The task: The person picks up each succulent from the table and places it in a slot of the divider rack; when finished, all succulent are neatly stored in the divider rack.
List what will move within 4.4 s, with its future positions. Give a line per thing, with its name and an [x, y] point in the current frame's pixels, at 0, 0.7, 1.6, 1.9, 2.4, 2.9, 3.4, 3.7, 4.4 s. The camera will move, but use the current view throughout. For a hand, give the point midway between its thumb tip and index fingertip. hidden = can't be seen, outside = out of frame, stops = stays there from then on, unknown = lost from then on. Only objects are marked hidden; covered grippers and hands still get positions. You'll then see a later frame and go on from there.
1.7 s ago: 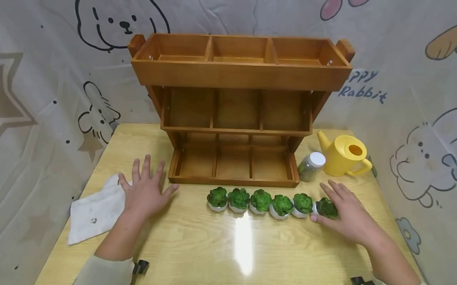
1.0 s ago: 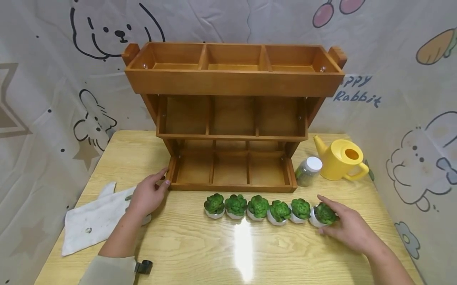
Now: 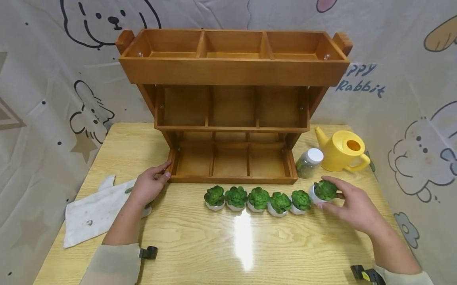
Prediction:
green succulent in white pot: [323, 192] [312, 180] [288, 166] [276, 163] [259, 160] [240, 155] [221, 150] [211, 145] [186, 127]
right hand: [317, 190] [306, 177] [283, 164] [272, 162] [255, 160] [236, 154] [218, 149] [207, 145] [185, 127]

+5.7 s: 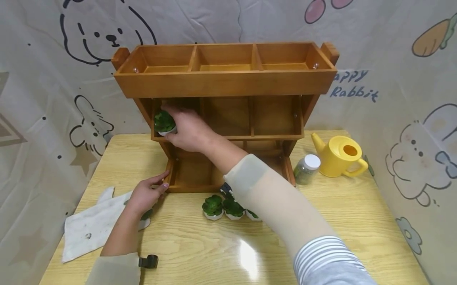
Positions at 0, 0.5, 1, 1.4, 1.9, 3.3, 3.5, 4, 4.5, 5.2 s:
right hand: [165, 122] [165, 123] [176, 127] [186, 134] [201, 144] [237, 166] [242, 170] [254, 180] [261, 186] [279, 198]

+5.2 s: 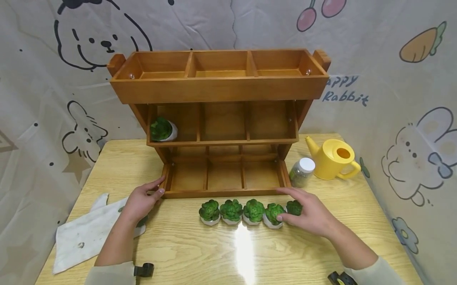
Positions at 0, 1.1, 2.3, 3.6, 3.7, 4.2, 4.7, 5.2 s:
green succulent in white pot: [294, 210] [297, 215] [296, 207] [284, 197] [283, 197] [278, 192] [274, 188] [264, 181]
right hand: [275, 201] [288, 208] [291, 202] [280, 193] [279, 192] [275, 187] [270, 184] [261, 178]

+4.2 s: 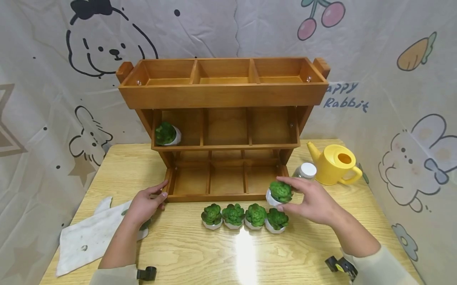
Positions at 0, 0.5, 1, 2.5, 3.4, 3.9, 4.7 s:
green succulent in white pot: [279, 194] [275, 189] [266, 183] [242, 151] [227, 134] [219, 130] [215, 132]
right hand: [276, 191] [272, 187] [263, 182] [240, 151] [224, 135] [216, 130] [212, 131]

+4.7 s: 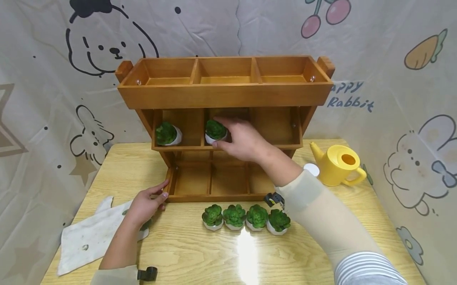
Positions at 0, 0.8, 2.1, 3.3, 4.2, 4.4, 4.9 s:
right hand: [213, 131] [217, 134] [236, 153] [259, 180] [264, 202] [267, 206] [271, 214]

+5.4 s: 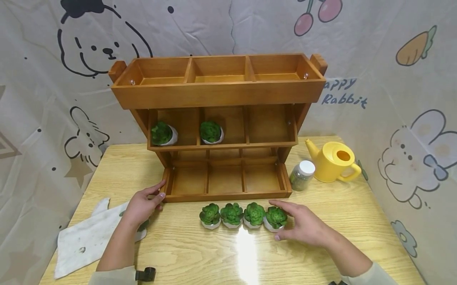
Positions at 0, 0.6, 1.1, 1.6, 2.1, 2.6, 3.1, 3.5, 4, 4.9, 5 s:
green succulent in white pot: [275, 219] [275, 219] [276, 219] [276, 219] [277, 214] [279, 207] [277, 201] [274, 195] [272, 187] [271, 162] [271, 159]
right hand: [270, 216] [271, 216] [271, 215] [272, 216] [275, 213] [276, 205] [274, 200] [272, 195] [269, 188] [270, 164] [269, 161]

